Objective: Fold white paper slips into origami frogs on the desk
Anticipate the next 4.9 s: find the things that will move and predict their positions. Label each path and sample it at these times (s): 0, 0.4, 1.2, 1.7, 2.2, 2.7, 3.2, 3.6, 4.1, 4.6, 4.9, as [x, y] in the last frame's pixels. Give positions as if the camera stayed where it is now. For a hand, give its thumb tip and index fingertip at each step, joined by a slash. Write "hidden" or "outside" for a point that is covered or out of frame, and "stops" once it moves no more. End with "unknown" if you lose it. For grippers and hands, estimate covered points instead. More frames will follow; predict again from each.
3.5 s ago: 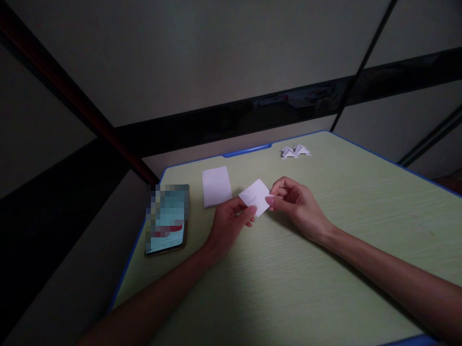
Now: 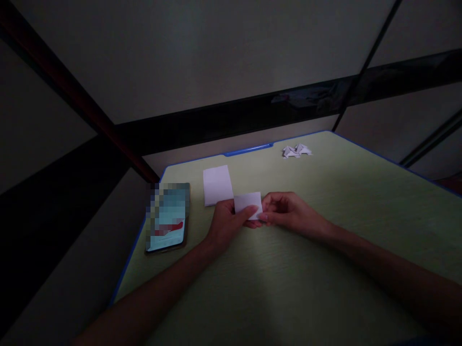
folded white paper slip: [248, 206] [249, 205] [255, 214] [260, 218] [255, 212] [258, 215] [259, 213] [256, 216] stops
left hand: [259, 207]/[259, 210] [260, 208]/[260, 213] [259, 207]/[262, 217] [264, 214]/[264, 222] [256, 207]/[257, 215] [262, 210]/[263, 218] [264, 215]/[267, 221] [266, 214]/[267, 224] [262, 212]/[264, 219] [265, 215]/[266, 222] [263, 214]/[262, 220]
right hand: [257, 220]/[263, 216] [258, 221]/[264, 221] [263, 212]/[274, 221] [267, 201]/[271, 212] [261, 209]/[266, 211] [264, 206]/[269, 211] [265, 204]/[270, 210] [261, 207]/[267, 213] [259, 222]/[270, 223] [263, 221]/[270, 227] [264, 214]/[269, 214]

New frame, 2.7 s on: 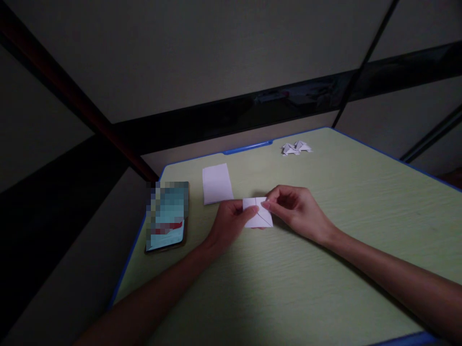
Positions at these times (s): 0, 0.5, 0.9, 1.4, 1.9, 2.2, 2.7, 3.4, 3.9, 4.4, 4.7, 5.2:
right hand: [263, 204]/[268, 208] [264, 202]/[269, 207] [260, 204]/[266, 211] [258, 219]/[269, 220] [262, 219]/[269, 225] [264, 212]/[269, 212] [262, 207]/[267, 207] [265, 207]/[271, 208] [259, 212]/[266, 215] [259, 218]/[266, 226] [263, 219]/[272, 226] [266, 221]/[271, 226]

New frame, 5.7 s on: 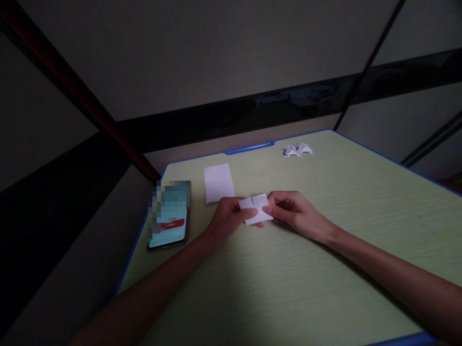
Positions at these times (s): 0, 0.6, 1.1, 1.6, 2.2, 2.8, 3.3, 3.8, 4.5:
right hand: [262, 209]/[273, 217] [267, 208]/[273, 190] [265, 216]/[267, 192] [271, 204]/[267, 197] [270, 206]/[269, 203] [269, 214]/[263, 213] [268, 211]/[264, 214] [265, 204]/[268, 207] [264, 208]/[268, 205]

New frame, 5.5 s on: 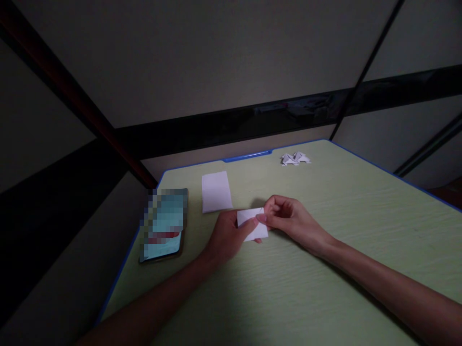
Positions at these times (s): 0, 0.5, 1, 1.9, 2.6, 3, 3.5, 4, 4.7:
left hand: [261, 221]/[263, 229] [260, 221]/[267, 229] [261, 222]/[264, 232] [261, 223]/[256, 235] [258, 219]/[253, 235] [254, 213]/[254, 227] [262, 225]/[262, 234] [258, 222]/[257, 232] [263, 222]/[262, 230]
right hand: [258, 220]/[267, 218] [258, 223]/[266, 232] [258, 225]/[272, 227] [260, 221]/[259, 215] [261, 222]/[265, 223] [266, 220]/[266, 224] [267, 221]/[263, 226] [259, 218]/[258, 221] [261, 219]/[264, 217]

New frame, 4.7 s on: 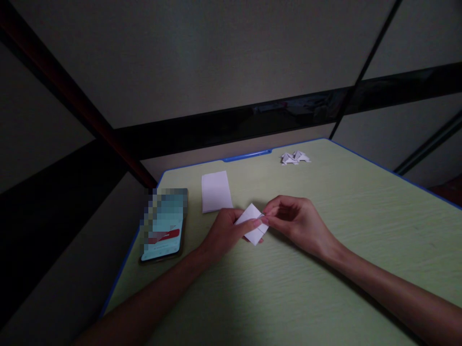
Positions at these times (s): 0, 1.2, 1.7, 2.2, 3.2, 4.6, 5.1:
folded white paper slip: [253, 224] [252, 226] [255, 231] [255, 222] [256, 232] [249, 212] [252, 217]
left hand: [263, 221]/[262, 230] [261, 220]/[259, 233] [265, 226]/[259, 240] [261, 221]/[262, 232] [263, 226]/[257, 238] [251, 211]/[253, 218] [260, 218]/[260, 220]
right hand: [261, 219]/[264, 216] [261, 221]/[269, 226] [260, 226]/[272, 232] [261, 216]/[269, 228] [259, 221]/[274, 237] [262, 215]/[269, 205] [262, 214]/[268, 215]

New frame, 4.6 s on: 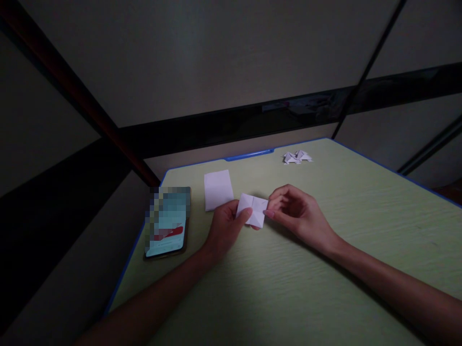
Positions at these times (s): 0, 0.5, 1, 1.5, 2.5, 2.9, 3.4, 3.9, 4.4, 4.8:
folded white paper slip: [252, 210] [255, 215] [256, 214] [256, 215] [254, 222] [251, 217] [253, 219] [258, 225] [258, 221] [258, 221]
left hand: [254, 209]/[256, 217] [263, 217]/[262, 218] [260, 215]/[266, 223] [260, 216]/[264, 227] [262, 221]/[263, 227] [260, 214]/[262, 225] [262, 219]/[265, 228] [262, 225]/[270, 231] [260, 222]/[268, 229] [260, 221]/[265, 229]
right hand: [265, 213]/[271, 203] [265, 213]/[271, 213] [266, 209]/[270, 214] [268, 214]/[267, 217] [268, 225]/[264, 230] [262, 220]/[271, 223] [260, 222]/[269, 224] [263, 228]/[273, 230] [271, 219]/[267, 219] [271, 215]/[265, 211]

